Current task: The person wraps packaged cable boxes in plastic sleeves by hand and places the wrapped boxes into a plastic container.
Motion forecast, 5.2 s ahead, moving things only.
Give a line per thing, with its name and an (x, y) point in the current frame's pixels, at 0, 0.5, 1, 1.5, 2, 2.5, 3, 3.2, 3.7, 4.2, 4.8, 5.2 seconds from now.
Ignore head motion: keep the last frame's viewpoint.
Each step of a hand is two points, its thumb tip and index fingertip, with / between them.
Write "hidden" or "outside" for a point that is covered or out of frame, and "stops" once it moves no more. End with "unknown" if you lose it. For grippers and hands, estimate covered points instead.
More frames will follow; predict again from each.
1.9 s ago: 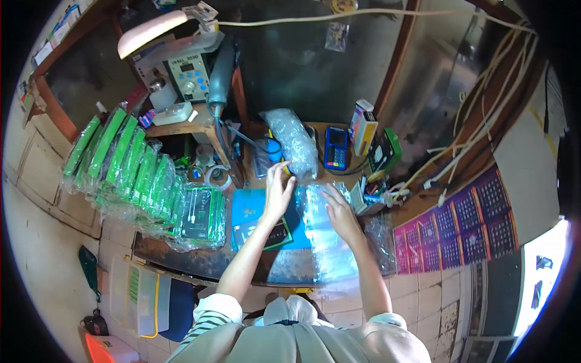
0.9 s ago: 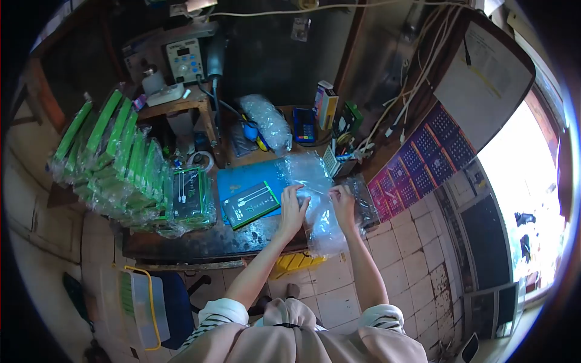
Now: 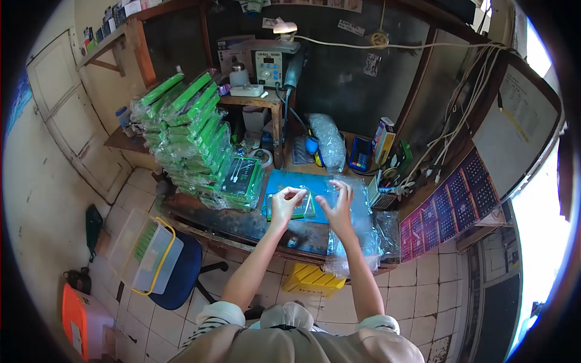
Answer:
green and black cable box: (296, 207) (296, 207) (296, 207) (296, 207) (296, 207) (296, 207) (296, 207) (296, 207) (287, 207) (295, 205) (350, 161) (336, 157)
clear plastic sleeve: (313, 204) (288, 205) (258, 186) (255, 198) (257, 194) (253, 194) (249, 189) (258, 212) (260, 224) (263, 220) stops
left hand: (305, 191)/(304, 194) (283, 184)/(272, 194) (238, 165)/(233, 155) (250, 165)/(244, 170) (247, 168)/(250, 159) (238, 169)/(229, 162) (234, 150)/(229, 151) (252, 172)/(249, 172) (270, 192)/(268, 191) (273, 187)/(269, 185) (283, 186)/(280, 183) (286, 192)/(284, 187)
right hand: (318, 197)/(334, 182) (290, 198)/(299, 188) (271, 160)/(272, 163) (255, 186)/(252, 170) (269, 185)/(270, 181) (273, 173)/(271, 166) (263, 166)/(265, 164) (280, 179)/(277, 176) (301, 222)/(293, 192) (302, 217)/(306, 190) (339, 182)/(345, 172) (325, 173)/(328, 169)

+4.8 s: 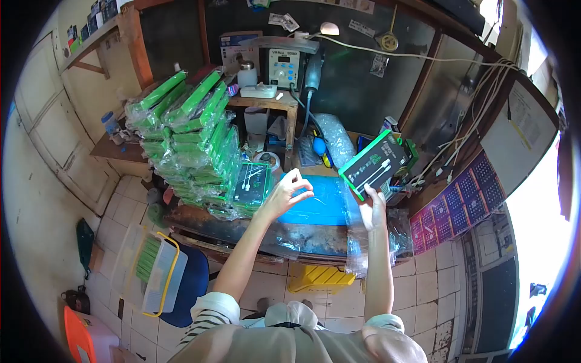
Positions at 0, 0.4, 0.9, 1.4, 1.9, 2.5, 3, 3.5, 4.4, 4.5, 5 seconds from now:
green and black cable box: (373, 165) (361, 163) (341, 170) (341, 173) (336, 186) (331, 200) (329, 201) (333, 189) (333, 202) (334, 202) (325, 169)
clear plastic sleeve: (295, 227) (295, 229) (288, 232) (291, 229) (296, 226) (292, 226) (289, 224) (285, 219) (294, 223) (294, 223) (300, 221)
left hand: (313, 195)/(308, 191) (317, 201)/(313, 196) (313, 201)/(309, 195) (304, 192)/(299, 185) (292, 179)/(291, 178) (292, 187)/(293, 181) (289, 185)/(277, 180) (296, 198)/(293, 175) (296, 203)/(296, 186) (298, 203)/(299, 186) (303, 192)/(300, 174)
right hand: (366, 186)/(369, 176) (354, 179)/(354, 174) (337, 188)/(336, 180) (335, 194)/(338, 184) (330, 202)/(335, 192) (329, 210)/(333, 199) (329, 208)/(331, 196) (329, 208)/(334, 194) (332, 209)/(334, 196) (333, 210)/(335, 196) (323, 207)/(343, 171)

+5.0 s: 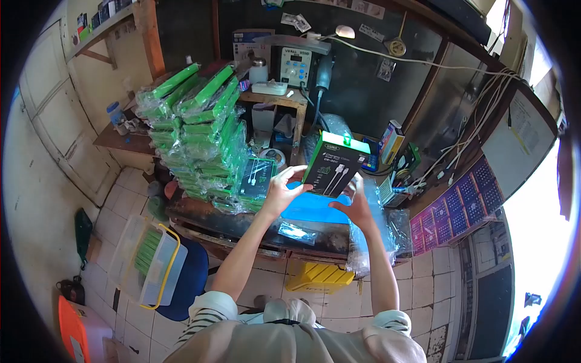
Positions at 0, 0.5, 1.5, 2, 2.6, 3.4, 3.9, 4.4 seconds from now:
green and black cable box: (334, 165) (328, 170) (321, 195) (314, 210) (315, 214) (311, 214) (331, 217) (313, 212)
clear plastic sleeve: (307, 216) (306, 218) (310, 214) (312, 213) (318, 198) (319, 194) (330, 190) (321, 187)
left hand: (310, 187)/(309, 169) (307, 204)/(297, 147) (309, 192)/(308, 176) (307, 185)/(304, 181) (317, 197)/(307, 169) (313, 169)/(316, 171) (317, 189)/(320, 193) (305, 176)/(308, 181)
right hand: (329, 203)/(349, 169) (332, 200)/(352, 163) (336, 196)/(342, 177) (335, 189)/(339, 186) (336, 181)/(338, 176) (340, 185)/(335, 188) (354, 175)/(346, 181) (342, 180)/(338, 188)

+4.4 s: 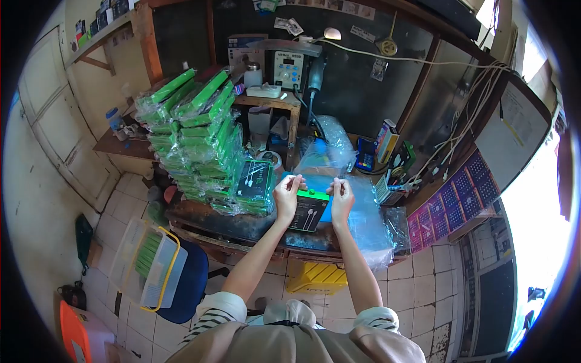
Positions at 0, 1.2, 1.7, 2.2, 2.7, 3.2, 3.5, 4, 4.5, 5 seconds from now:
green and black cable box: (309, 211) (308, 216) (311, 201) (282, 218) (153, 260) (123, 269) (132, 273) (146, 277) (150, 279) (145, 277)
clear plastic sleeve: (316, 186) (308, 215) (315, 199) (283, 221) (136, 269) (110, 272) (122, 273) (137, 276) (141, 277) (136, 276)
left hand: (300, 176)/(303, 181) (301, 220)/(299, 199) (303, 199)/(296, 190) (278, 233)/(266, 239) (149, 271)/(152, 277) (120, 273)/(116, 273) (136, 273)/(136, 278) (153, 281)/(146, 280) stops
right hand: (336, 179)/(333, 186) (328, 194)/(339, 186) (315, 216)/(319, 209) (296, 218)/(293, 223) (170, 274)/(174, 272) (137, 276)/(139, 267) (142, 285)/(139, 274) (155, 290)/(150, 277) (163, 282)/(165, 275) (151, 282)/(152, 281)

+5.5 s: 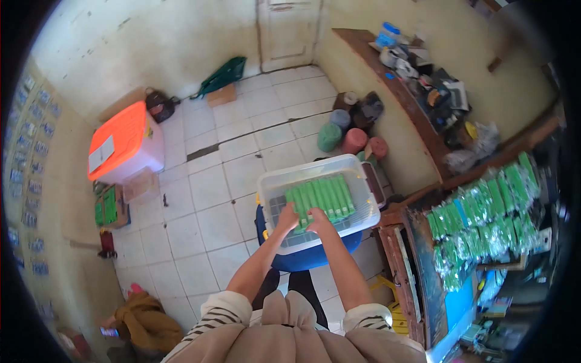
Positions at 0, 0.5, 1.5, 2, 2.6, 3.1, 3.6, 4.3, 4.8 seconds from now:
green and black cable box: (292, 205) (304, 210) stops
clear plastic sleeve: (292, 205) (345, 247) hidden hidden hidden hidden hidden hidden hidden
green and black cable box: (468, 265) (468, 265) (467, 273) (463, 312) (462, 307) (458, 323) (461, 322) (462, 320) (468, 316)
crinkled clear plastic wrapper: (467, 266) (467, 266) (467, 273) (466, 311) (468, 304) (465, 313) (463, 315) (466, 319) (479, 325)
left hand: (298, 214)/(292, 202) (441, 260)/(447, 249) (458, 285)/(459, 266) (458, 312)/(473, 292) (459, 310)/(466, 291) (468, 317)/(475, 294) (464, 315)/(466, 296) (463, 317)/(470, 296) (459, 314)/(464, 295)
right hand: (304, 214)/(306, 215) (456, 292)/(458, 287) (462, 294)/(467, 292) (471, 316)/(487, 315) (470, 322)/(465, 314) (451, 337)/(457, 334) (463, 337)/(461, 340) (466, 332)/(472, 328) (480, 329)/(478, 331)

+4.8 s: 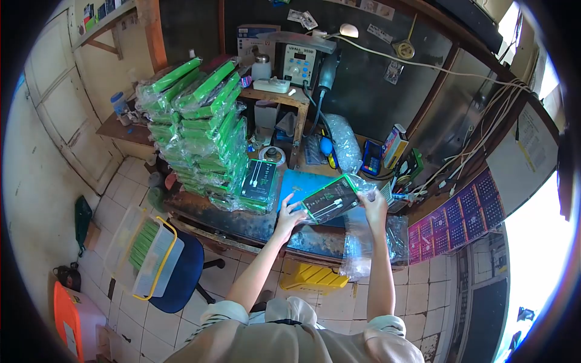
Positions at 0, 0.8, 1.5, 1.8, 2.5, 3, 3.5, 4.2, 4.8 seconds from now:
green and black cable box: (330, 200) (337, 209) (344, 208) stops
crinkled clear plastic wrapper: (356, 190) (399, 182) (334, 209) (324, 210) (358, 197) (355, 174) (354, 162) (354, 159) hidden
left hand: (306, 211)/(293, 195) (314, 212)/(310, 199) (328, 203)/(331, 187) (318, 205)/(323, 195) (337, 199)/(338, 185) (350, 168)/(349, 166) (351, 162)/(350, 163) (354, 164)/(351, 164) (355, 168)/(354, 163)
right hand: (358, 192)/(365, 194) (403, 185)/(408, 179) (334, 213)/(343, 203) (325, 213)/(338, 192) (356, 202)/(358, 193) (351, 172)/(352, 161) (350, 162)/(356, 155) (358, 153)/(354, 154) (377, 188)/(380, 180)

